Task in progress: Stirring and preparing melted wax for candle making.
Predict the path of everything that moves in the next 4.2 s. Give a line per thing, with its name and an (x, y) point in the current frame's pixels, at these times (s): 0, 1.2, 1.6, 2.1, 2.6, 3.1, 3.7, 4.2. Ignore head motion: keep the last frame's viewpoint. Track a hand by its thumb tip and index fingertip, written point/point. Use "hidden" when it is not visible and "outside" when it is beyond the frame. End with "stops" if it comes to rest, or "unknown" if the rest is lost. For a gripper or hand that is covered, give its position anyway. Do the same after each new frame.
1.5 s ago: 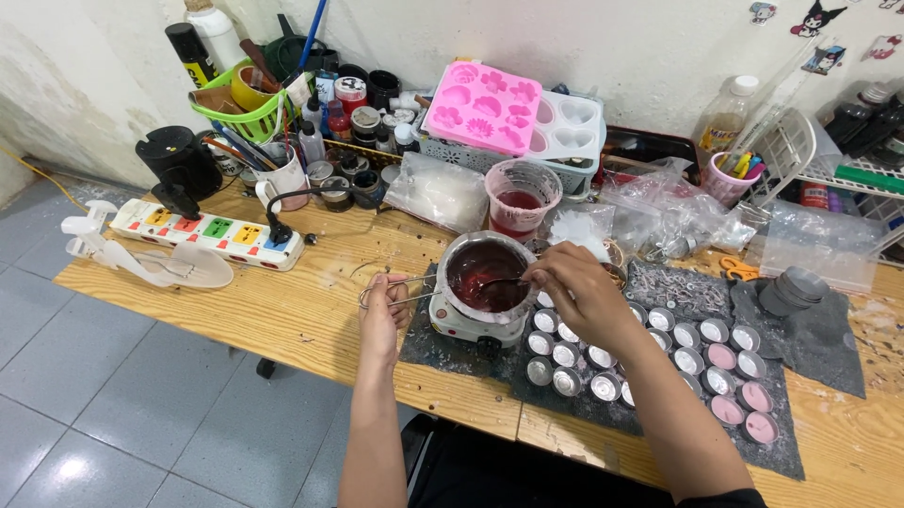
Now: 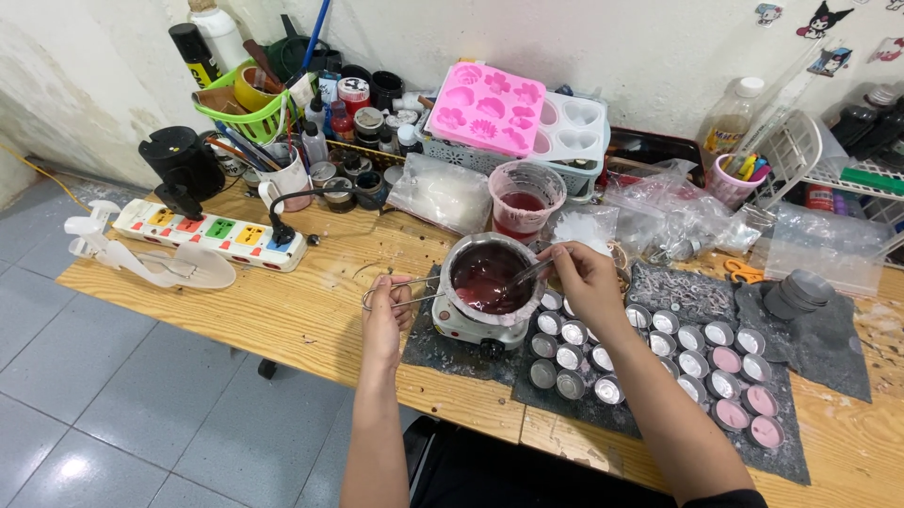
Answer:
metal spoon: (524, 275) (527, 280) (524, 272) (524, 266) (512, 262) stops
right hand: (555, 250)/(539, 257) (545, 264)/(538, 264) (567, 245)/(551, 252) (551, 268)/(549, 265) (531, 281)/(527, 267) (539, 281)/(534, 270) (536, 281)/(534, 273) (533, 285)/(532, 275)

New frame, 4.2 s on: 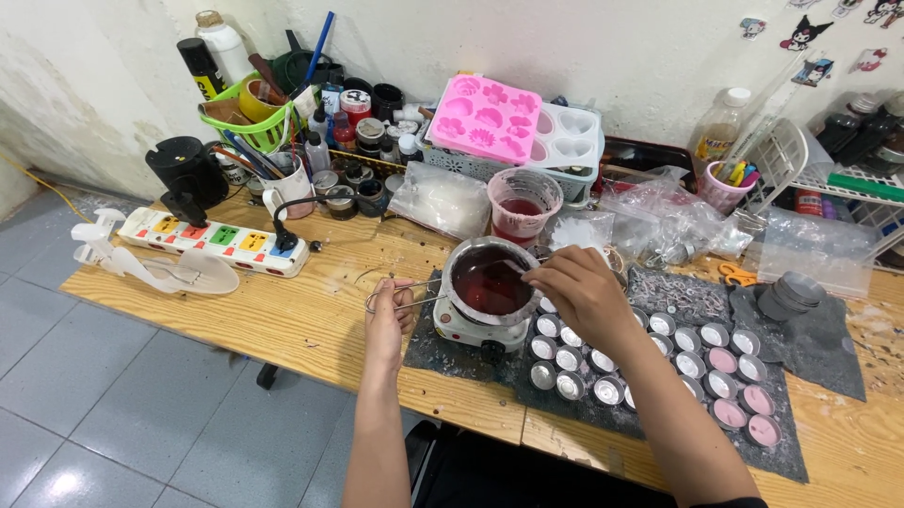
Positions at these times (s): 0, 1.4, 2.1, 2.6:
metal spoon: (513, 267) (506, 290) (518, 274) (515, 277)

